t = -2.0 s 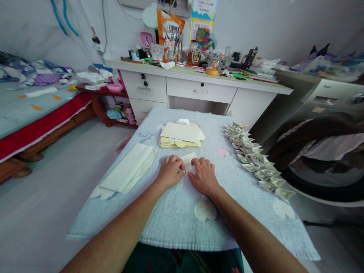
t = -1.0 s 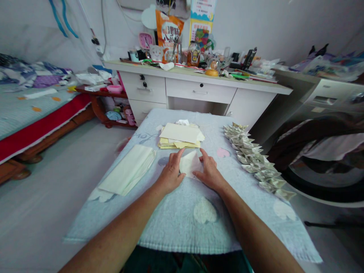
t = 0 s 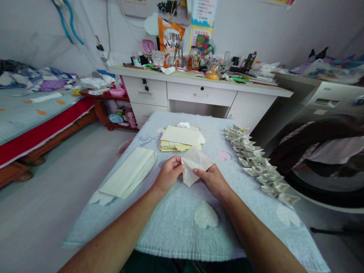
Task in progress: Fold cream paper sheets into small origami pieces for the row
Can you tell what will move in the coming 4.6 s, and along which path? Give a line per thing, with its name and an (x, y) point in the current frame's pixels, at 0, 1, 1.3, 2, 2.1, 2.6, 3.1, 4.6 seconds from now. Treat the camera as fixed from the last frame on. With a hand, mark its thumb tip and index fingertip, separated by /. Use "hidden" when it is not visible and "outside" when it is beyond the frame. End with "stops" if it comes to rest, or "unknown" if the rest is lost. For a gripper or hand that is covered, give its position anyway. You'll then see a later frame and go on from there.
folded cream paper sheet: (195, 164) (192, 180) stops
left hand: (187, 166)/(186, 165) (187, 176)/(189, 171) (187, 176)/(190, 169) (187, 176)/(191, 167) (187, 176)/(191, 167) (187, 176)/(192, 168) (187, 176)/(192, 166) (186, 176)/(193, 170)
right hand: (194, 171)/(191, 162) (198, 171)/(196, 172) (197, 175)/(193, 176) (195, 179)/(192, 181) (195, 179)/(192, 181) (194, 180)/(192, 182) (196, 181)/(193, 183) (202, 184)/(197, 185)

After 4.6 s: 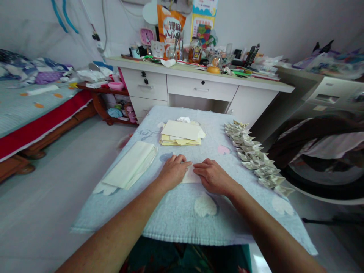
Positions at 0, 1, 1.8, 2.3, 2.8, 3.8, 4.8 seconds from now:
left hand: (186, 169)/(193, 164) (187, 168)/(192, 164) (184, 175)/(187, 167) (184, 172)/(187, 174) stops
right hand: (201, 176)/(197, 177) (200, 172)/(196, 174) (196, 175)/(189, 173) (196, 175)/(189, 173) (197, 176)/(189, 172) (197, 176)/(187, 161) (197, 175)/(186, 160)

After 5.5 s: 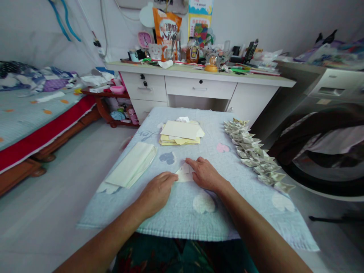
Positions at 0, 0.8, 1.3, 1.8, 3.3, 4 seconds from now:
left hand: (170, 184)/(180, 180) (170, 179)/(181, 163) (177, 181)/(183, 175) (187, 182)/(190, 173) (188, 178)/(190, 174) (187, 175)/(189, 173)
right hand: (196, 173)/(186, 160) (196, 174)/(186, 160) (196, 174)/(186, 159) (197, 175)/(191, 169) (194, 176)/(191, 176) (195, 172)/(194, 175)

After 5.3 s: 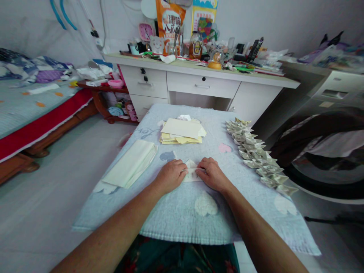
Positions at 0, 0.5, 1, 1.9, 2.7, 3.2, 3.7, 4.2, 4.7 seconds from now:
folded cream paper sheet: (191, 171) (192, 172) (190, 172) (186, 172) (190, 172) (189, 171) (191, 159) (195, 162) (197, 161)
left hand: (187, 171)/(186, 174) (184, 171)/(183, 171) (181, 170)/(182, 170) (180, 173)/(180, 172) (177, 173)/(178, 168) (177, 173)/(181, 169) (186, 165)/(186, 161) (196, 174)/(196, 162) (192, 177)/(195, 162)
right hand: (197, 170)/(197, 173) (200, 168)/(204, 171) (201, 167)/(205, 171) (186, 171)/(193, 171) (209, 168)/(209, 163) (198, 173)/(200, 167) (202, 162)/(204, 152) (196, 166)/(191, 162) (197, 164)/(192, 161)

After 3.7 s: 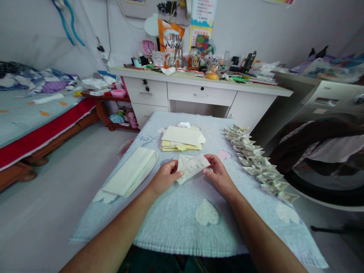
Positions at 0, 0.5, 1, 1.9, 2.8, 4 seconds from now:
folded cream paper sheet: (191, 167) (196, 170) (197, 168) (197, 170) (193, 176) (192, 176)
left hand: (186, 173)/(186, 169) (196, 182)/(196, 169) (193, 184)/(195, 169) (189, 180)/(190, 159) (184, 184)/(183, 186) (183, 179)/(178, 181)
right hand: (202, 169)/(204, 159) (196, 173)/(191, 170) (197, 171)/(192, 169) (205, 174)/(202, 171) (203, 180)/(202, 181) (203, 174)/(207, 177)

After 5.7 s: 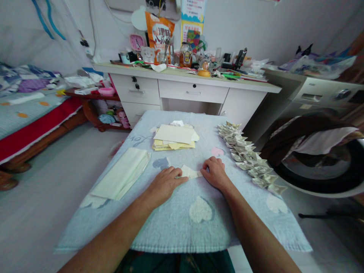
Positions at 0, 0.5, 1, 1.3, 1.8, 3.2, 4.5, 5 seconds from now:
folded cream paper sheet: (190, 173) (185, 172) (183, 173) (182, 173) (183, 173) (183, 173) (189, 169) (187, 172)
left hand: (179, 183)/(189, 181) (178, 180)/(189, 181) (173, 178)/(182, 175) (176, 179)/(182, 175) (174, 181)/(183, 175) (180, 178)/(182, 173) (178, 182)/(183, 160) (181, 180)/(185, 160)
right hand: (203, 169)/(204, 170) (196, 182)/(186, 181) (180, 198)/(177, 181) (179, 201)/(176, 180) (184, 203)/(182, 181) (189, 176)/(189, 179) (189, 174)/(188, 169) (190, 177)/(186, 166)

